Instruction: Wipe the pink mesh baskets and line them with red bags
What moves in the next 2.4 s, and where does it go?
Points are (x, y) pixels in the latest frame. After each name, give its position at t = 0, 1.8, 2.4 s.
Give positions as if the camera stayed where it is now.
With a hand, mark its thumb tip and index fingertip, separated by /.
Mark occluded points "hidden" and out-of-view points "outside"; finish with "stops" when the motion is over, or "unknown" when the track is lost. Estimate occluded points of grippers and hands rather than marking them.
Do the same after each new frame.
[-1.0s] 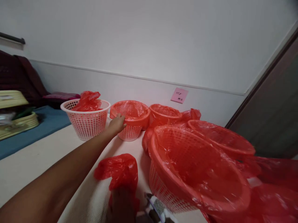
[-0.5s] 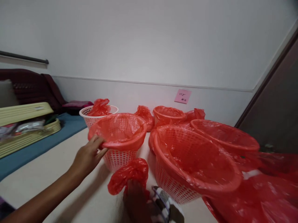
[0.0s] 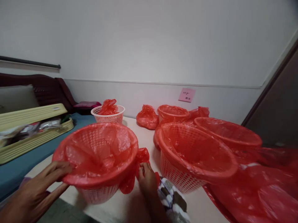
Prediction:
pink mesh basket: hidden (63, 188) (61, 195)
crumpled red plastic bag: (137, 166) (125, 181) (125, 181)
red plastic liner bag: hidden (78, 165) (70, 164)
right hand: (142, 168)/(138, 167) (110, 156)/(108, 160) (89, 147)/(95, 148)

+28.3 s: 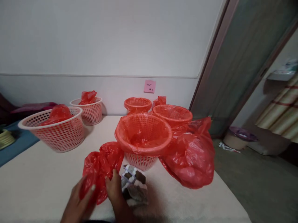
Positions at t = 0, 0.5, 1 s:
crumpled red plastic bag: (111, 159) (114, 170) (114, 170)
red plastic liner bag: (93, 177) (100, 169) (82, 171)
left hand: (91, 180)/(87, 172) (102, 170)/(101, 165) (131, 150)/(134, 146)
right hand: (109, 178)/(109, 170) (126, 195)/(121, 189) unknown

